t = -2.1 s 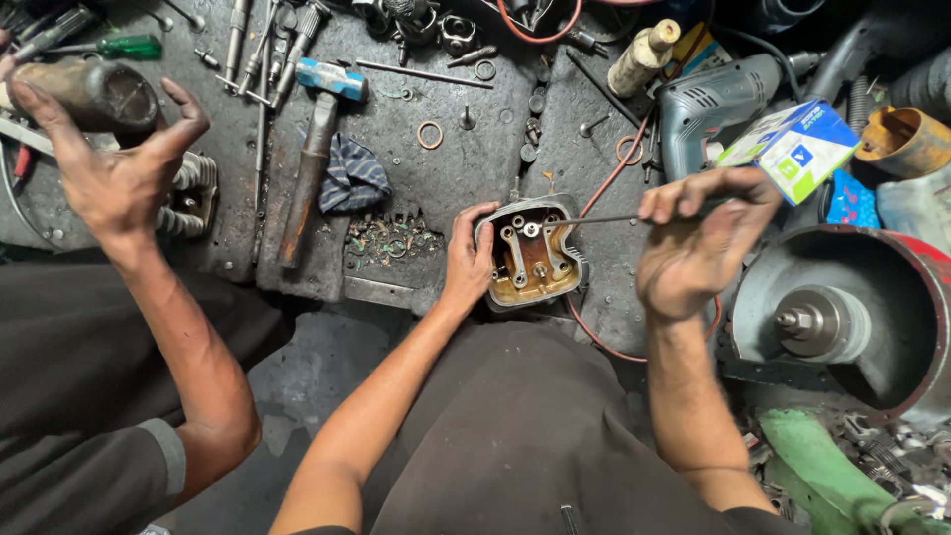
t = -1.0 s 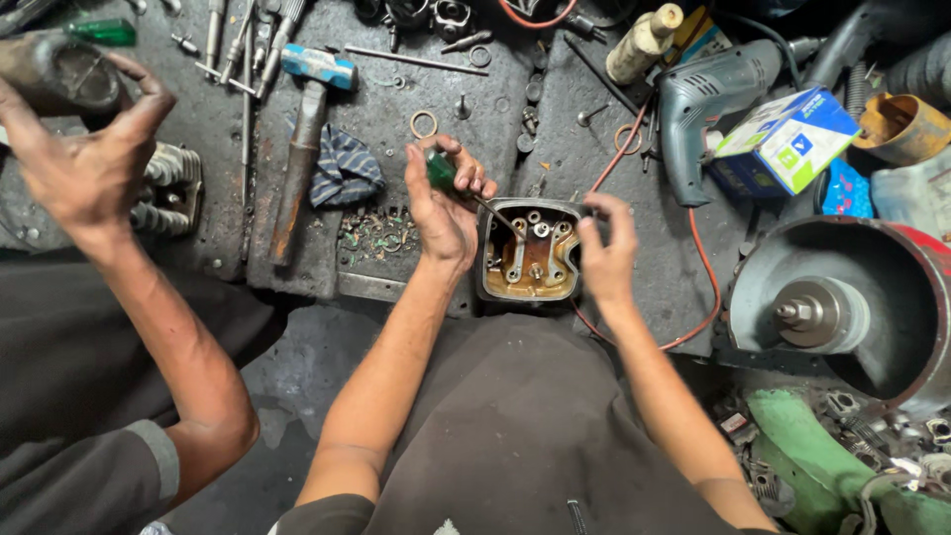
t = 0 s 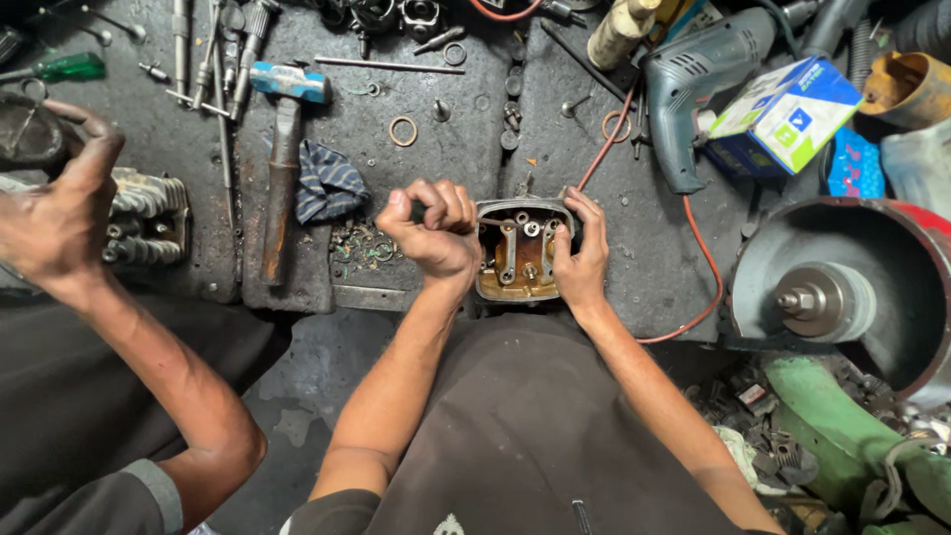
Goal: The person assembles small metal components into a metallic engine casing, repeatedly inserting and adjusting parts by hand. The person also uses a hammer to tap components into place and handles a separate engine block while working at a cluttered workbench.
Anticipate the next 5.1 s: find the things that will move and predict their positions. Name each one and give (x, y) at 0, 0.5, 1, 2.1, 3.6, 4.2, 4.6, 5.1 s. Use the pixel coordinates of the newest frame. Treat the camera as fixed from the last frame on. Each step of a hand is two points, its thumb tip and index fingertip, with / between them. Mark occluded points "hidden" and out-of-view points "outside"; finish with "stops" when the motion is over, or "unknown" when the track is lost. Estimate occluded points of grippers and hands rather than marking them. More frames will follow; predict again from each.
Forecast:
green-handled screwdriver: (438, 217) (459, 218) (460, 229) (481, 236) (461, 227) (485, 203) (532, 173) (444, 216)
left hand: (398, 192)/(433, 223) (409, 193)/(446, 222) (414, 212)/(451, 234) (431, 222)/(469, 238) (420, 208)/(457, 231) (471, 175)/(497, 179) (535, 136)/(537, 174) (396, 191)/(417, 217)

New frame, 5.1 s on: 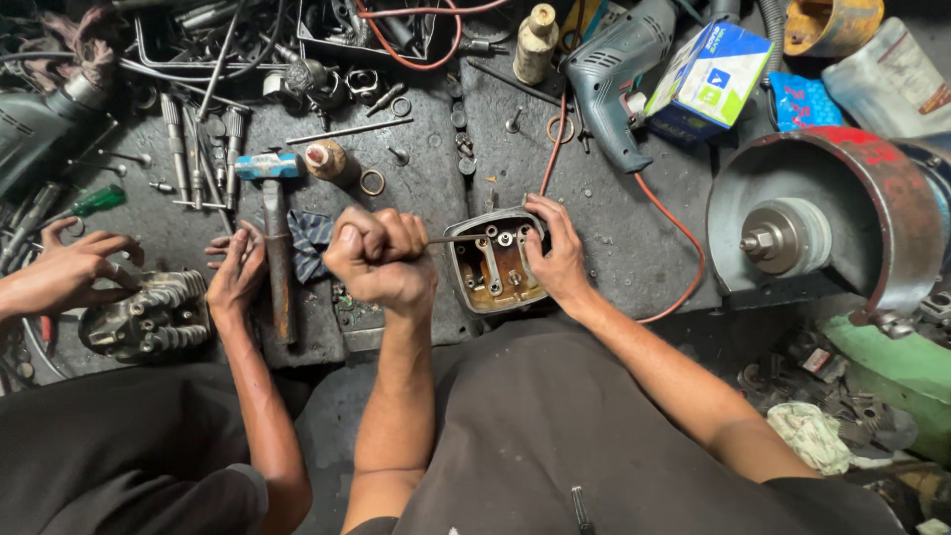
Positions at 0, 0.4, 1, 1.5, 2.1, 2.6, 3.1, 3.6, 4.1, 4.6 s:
metal engine cylinder head: (498, 263) (497, 263) (498, 262) (499, 263) (504, 265) (502, 265) (482, 232) (481, 256) (483, 277) (483, 268)
green-handled screwdriver: (404, 242) (419, 240) (422, 240) (410, 250) (441, 135) (466, 137) stops
steel engine valve: (514, 120) (514, 120) (514, 120) (514, 120) (514, 120) (514, 120) (514, 120) (514, 120) (516, 116) (553, 233)
left hand: (352, 230)/(378, 248) (370, 225)/(394, 242) (367, 232)/(390, 247) (352, 237)/(377, 250) (426, 101)/(442, 128) (455, 238)/(425, 227) (428, 257)/(421, 247) (456, 313)/(434, 289) (454, 325)/(430, 271) (490, 337)/(488, 335)
right hand: (533, 233)/(532, 206) (534, 233)/(533, 206) (532, 233)/(531, 206) (533, 233)/(532, 207) (535, 234)/(535, 208) (560, 226)/(548, 220) (555, 216)/(544, 211) (534, 280)/(539, 274) (511, 122)/(525, 95) (549, 258)/(561, 208)

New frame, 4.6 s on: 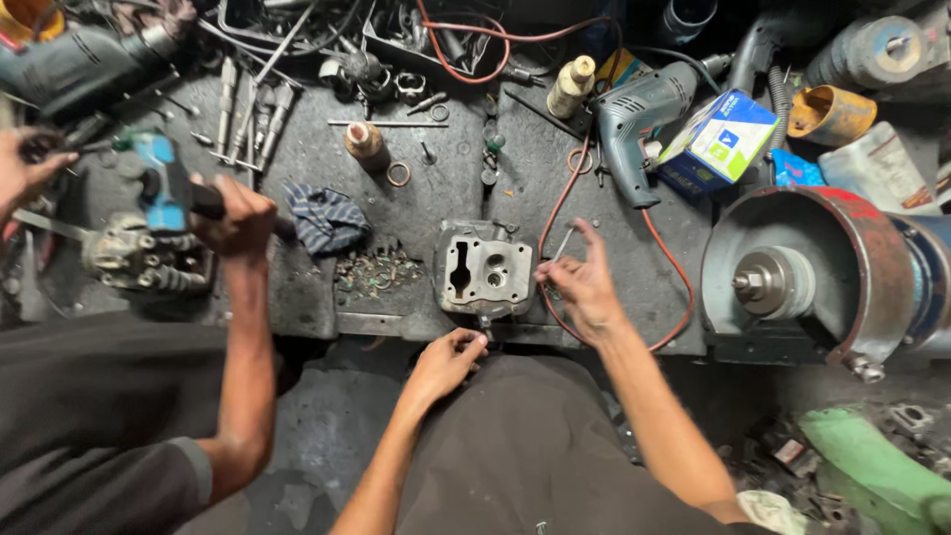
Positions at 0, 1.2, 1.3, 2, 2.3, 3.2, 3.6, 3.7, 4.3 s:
metal engine cylinder head: (486, 273) (483, 253) (481, 243) (507, 209) (505, 205) (514, 213) stops
steel engine valve: (559, 250) (501, 234) (499, 220) hidden hidden hidden hidden hidden hidden
left hand: (481, 340)/(478, 340) (509, 297)/(509, 321) (513, 284)/(494, 304) (508, 246)/(511, 163) (518, 241)/(511, 162) (514, 247)/(508, 168) (496, 240)/(511, 165) (504, 240)/(511, 165) (547, 251)/(506, 173)
right hand: (552, 268)/(571, 227) (505, 261)/(504, 231) (509, 234)/(508, 209) (522, 164)/(507, 148) (517, 159)/(503, 150) (520, 149)/(507, 127) (513, 154)/(503, 159) (513, 154)/(504, 158) (507, 153)/(496, 148)

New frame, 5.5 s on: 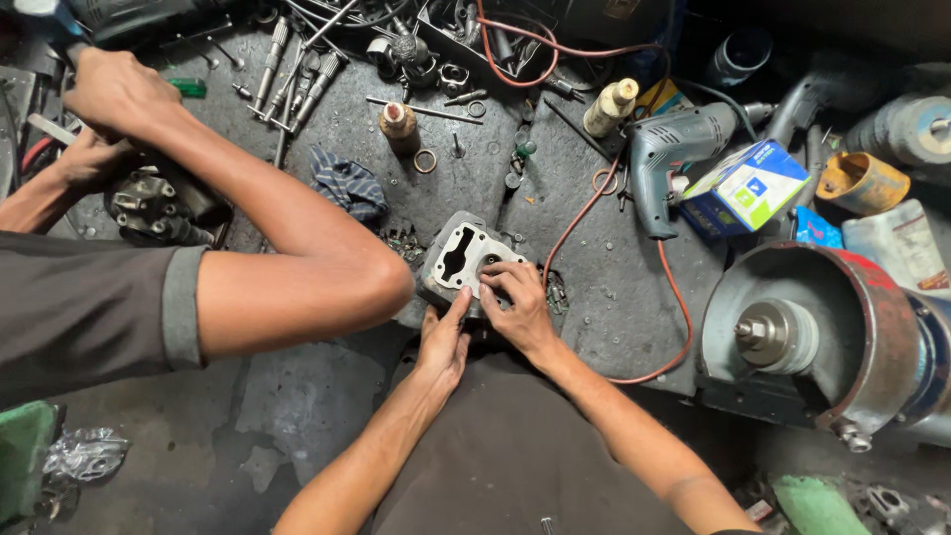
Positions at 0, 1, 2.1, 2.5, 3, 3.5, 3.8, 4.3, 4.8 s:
metal engine cylinder head: (473, 265) (470, 268) (476, 270) (465, 274) (453, 259) (452, 254) (485, 249) stops
steel engine valve: (492, 267) (493, 271) (834, 243) (567, 248) (535, 195) (566, 180) (586, 171) stops
steel engine valve: (458, 147) (458, 147) (458, 147) (458, 147) (458, 147) (483, 149) (558, 262) (502, 241) (492, 238)
left hand: (465, 294)/(454, 282) (463, 294)/(450, 282) (470, 298)/(454, 277) (444, 263)/(431, 232) (464, 214)/(428, 201) (474, 287)/(457, 210) (474, 286)/(511, 215) (483, 294)/(446, 233) (483, 287)/(439, 233)
right hand: (483, 288)/(488, 282) (484, 286)/(503, 268) (771, 198)/(780, 184) (573, 249)/(569, 240) (542, 162)/(541, 147) (495, 153)/(493, 160) (564, 284)/(566, 236) (510, 233)/(521, 228) (495, 236)/(507, 231)

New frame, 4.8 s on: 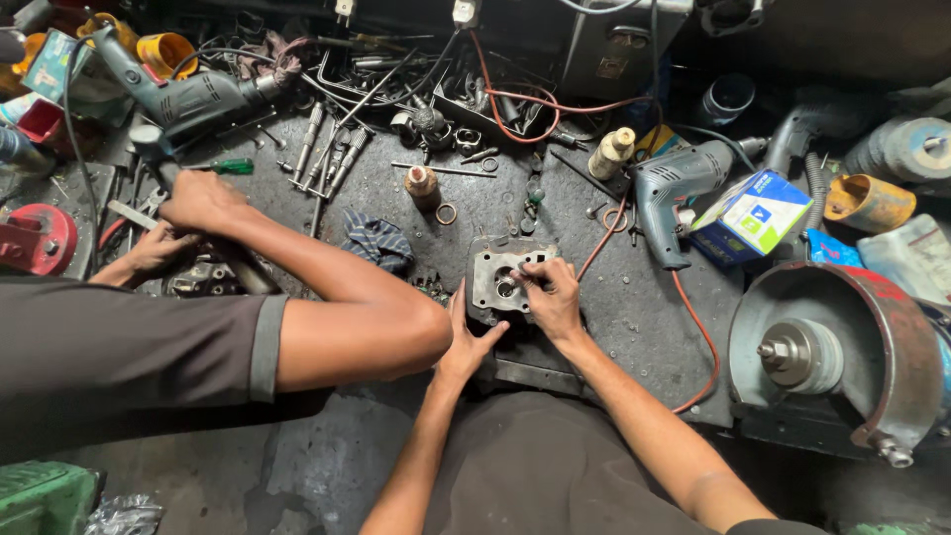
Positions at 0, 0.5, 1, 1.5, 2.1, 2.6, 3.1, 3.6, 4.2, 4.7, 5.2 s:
metal engine cylinder head: (510, 284) (509, 277) (508, 246) (538, 203) stops
left hand: (507, 326)/(463, 278) (508, 319)/(473, 278) (506, 229)/(480, 228) (557, 234)/(523, 166) (543, 241)/(520, 172) (548, 246)/(519, 176) (556, 249)/(521, 175) (538, 242)/(521, 178) (558, 235)/(526, 170) (551, 245)/(523, 172) (533, 236)/(524, 175)
right hand: (515, 277)/(525, 271) (517, 288)/(512, 267) (522, 206)/(524, 202) (542, 161)/(537, 156) (535, 169)/(529, 168) (534, 171)/(530, 169) (534, 168)/(532, 166) (536, 170)/(533, 169) (540, 163)/(535, 164) (537, 168)/(533, 167) (537, 170)/(533, 169)

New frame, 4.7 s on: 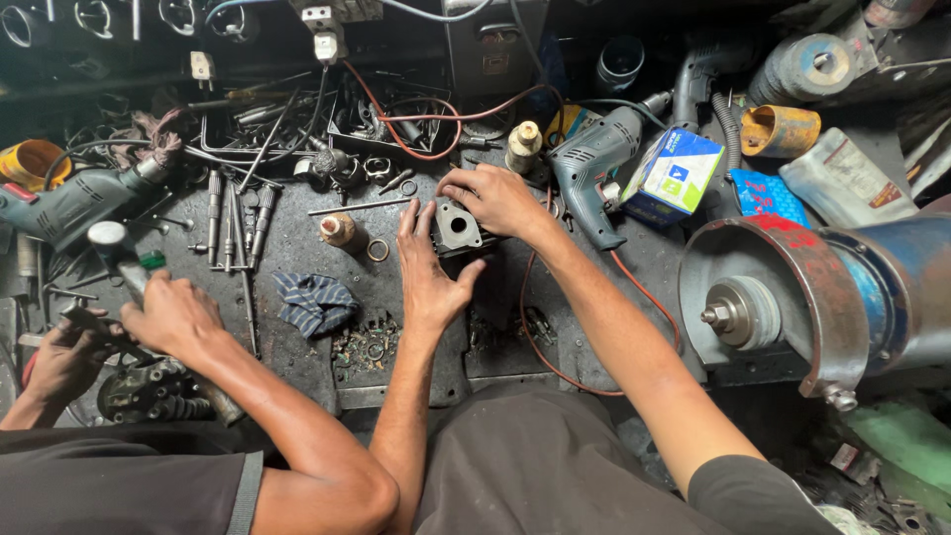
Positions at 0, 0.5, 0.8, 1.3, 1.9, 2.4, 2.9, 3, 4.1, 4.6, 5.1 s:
metal engine cylinder head: (456, 232) (457, 232) (452, 233) (425, 249) (437, 237) (444, 225) stops
left hand: (481, 265)/(428, 203) (460, 262)/(430, 208) (479, 262)/(431, 201) (421, 265)/(409, 194) (461, 268)/(429, 189) (462, 259)/(435, 178) (450, 259)/(442, 184) (455, 261)/(441, 183) (441, 254)/(435, 180) (460, 261)/(433, 178) (451, 259)/(431, 180)

